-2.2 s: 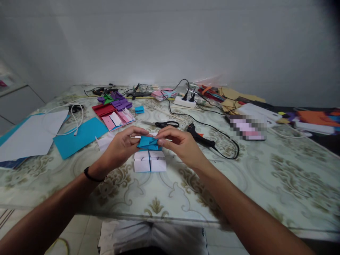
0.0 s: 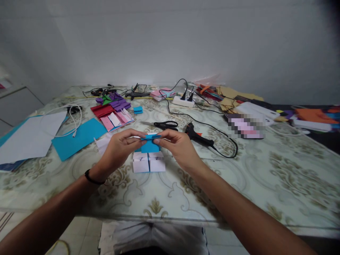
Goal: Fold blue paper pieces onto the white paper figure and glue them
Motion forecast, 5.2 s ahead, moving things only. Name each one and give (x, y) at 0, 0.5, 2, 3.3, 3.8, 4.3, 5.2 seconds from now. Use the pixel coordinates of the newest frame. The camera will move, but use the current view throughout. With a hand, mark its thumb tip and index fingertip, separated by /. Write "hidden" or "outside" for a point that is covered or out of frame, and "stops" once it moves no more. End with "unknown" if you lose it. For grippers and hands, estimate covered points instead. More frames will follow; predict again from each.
left hand: (149, 142)/(145, 138) (149, 147)/(142, 142) (150, 140)/(142, 144) (148, 144)/(150, 143) (148, 145)/(148, 148) (149, 145)/(149, 148) (148, 143)/(146, 145)
right hand: (152, 141)/(155, 139) (149, 143)/(156, 145) (148, 143)/(148, 141) (148, 144)/(150, 144) stops

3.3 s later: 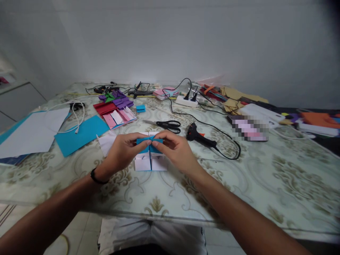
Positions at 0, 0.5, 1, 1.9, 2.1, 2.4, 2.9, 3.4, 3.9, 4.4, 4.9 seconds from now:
left hand: (151, 142)/(152, 141) (151, 144)/(150, 146) (152, 143)/(152, 147) (151, 141)/(149, 144) (153, 144)/(150, 146) (152, 144)/(149, 144) (150, 143)/(151, 143) (149, 143)/(149, 144) (154, 148)/(153, 139) (154, 151)/(153, 156) (154, 151)/(153, 150)
right hand: (151, 143)/(153, 142) (152, 142)/(153, 143) (152, 142)/(153, 142) (151, 142)/(154, 143) (152, 141)/(159, 136) (153, 141)/(154, 140) (152, 143)/(150, 144) (152, 144)/(150, 147) (156, 141)/(155, 145) (151, 144)/(155, 151) (151, 142)/(154, 147)

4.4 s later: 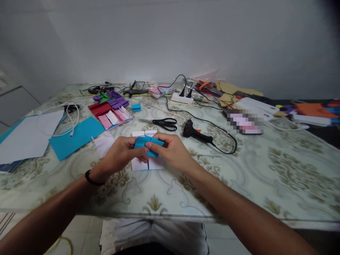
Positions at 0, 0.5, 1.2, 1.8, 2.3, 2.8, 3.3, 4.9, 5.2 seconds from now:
small folded blue paper piece: (149, 147) (151, 145) (150, 150) (150, 151) (151, 147) (149, 147) (150, 140) (146, 143) (143, 141)
left hand: (149, 150)/(148, 155) (149, 150)/(149, 149) (145, 145)/(146, 145) (144, 144)/(147, 147) (150, 150)/(146, 136) (150, 153)/(143, 138) (149, 145)/(145, 152) (148, 143)/(145, 147) (145, 139)/(141, 143)
right hand: (145, 144)/(151, 150) (146, 142)/(149, 146) (145, 148)/(147, 151) (146, 147)/(147, 154) (150, 139)/(153, 150) (145, 145)/(148, 148) (150, 136)/(159, 146) (149, 139)/(150, 131) (151, 138)/(149, 131)

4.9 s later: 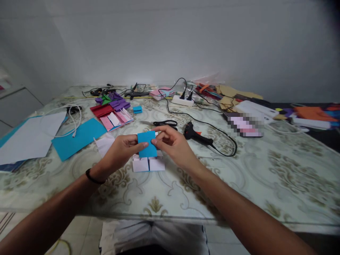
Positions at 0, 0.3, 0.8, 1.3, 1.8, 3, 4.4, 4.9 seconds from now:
small folded blue paper piece: (147, 145) (144, 143) (141, 145) (140, 148) (143, 145) (137, 151) stops
black-handled scissors: (159, 124) (159, 124) (160, 126) (158, 122) (166, 138) (164, 157) stops
left hand: (149, 144)/(146, 148) (146, 141)/(142, 145) (147, 142)/(135, 134) (143, 145)/(149, 146) (147, 144)/(152, 144) (141, 151)/(148, 148) stops
right hand: (150, 141)/(152, 133) (152, 139)/(150, 133) (168, 128)/(163, 123) (164, 128)/(159, 118) (168, 142)/(159, 147) (174, 168)/(160, 163) (166, 165)/(160, 166) (165, 163)/(162, 168)

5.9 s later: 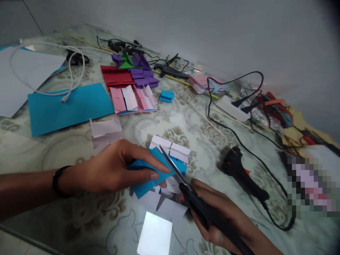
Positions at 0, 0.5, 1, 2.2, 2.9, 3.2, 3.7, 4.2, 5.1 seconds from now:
small folded blue paper piece: (150, 173) (151, 178) (152, 181) (151, 181) (148, 156) (144, 144) (181, 164) (215, 200) (197, 194)
black-handled scissors: (194, 200) (194, 204) (192, 204) (192, 203) (213, 173) (198, 155) (240, 180) stops
left hand: (161, 179)/(172, 175) (162, 185)/(173, 182) (162, 187)/(174, 183) (159, 185)/(173, 182) (155, 160)/(164, 153) (153, 144)/(157, 113) (223, 182)/(174, 169) (228, 221)/(180, 199) (193, 185)/(170, 203)
right hand: (206, 237)/(178, 207) (212, 248)/(175, 202) (203, 240)/(172, 201) (201, 233)/(172, 194) (201, 177)/(196, 168) (199, 164)/(203, 146) (210, 169)/(197, 173) (233, 218)/(197, 186) (244, 226)/(213, 203)

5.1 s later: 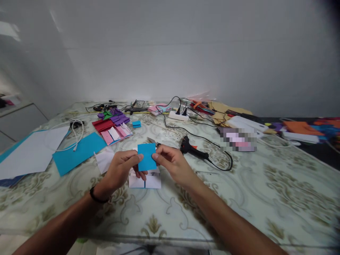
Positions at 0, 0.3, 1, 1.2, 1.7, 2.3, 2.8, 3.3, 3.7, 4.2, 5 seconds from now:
small folded blue paper piece: (147, 157) (149, 158) (148, 167) (148, 166) (146, 167) (151, 165) (152, 161) (150, 162) (150, 159) (152, 154) (150, 153)
left hand: (146, 155)/(143, 170) (150, 159)/(148, 167) (150, 166)/(152, 170) (149, 165)/(150, 169) (147, 164)/(146, 170) (155, 167)/(153, 173) (151, 161)/(149, 166) (152, 165)/(149, 168) (152, 160)/(146, 159) (146, 157)/(146, 157) (148, 158)/(145, 161)
right hand: (151, 154)/(157, 160) (149, 157)/(154, 160) (154, 168)/(158, 168) (156, 167)/(159, 166) (160, 163)/(161, 162) (154, 162)/(154, 161) (155, 163)/(157, 163) (155, 167)/(157, 166) (156, 157)/(155, 150) (157, 156)/(154, 156) (154, 156)/(155, 157)

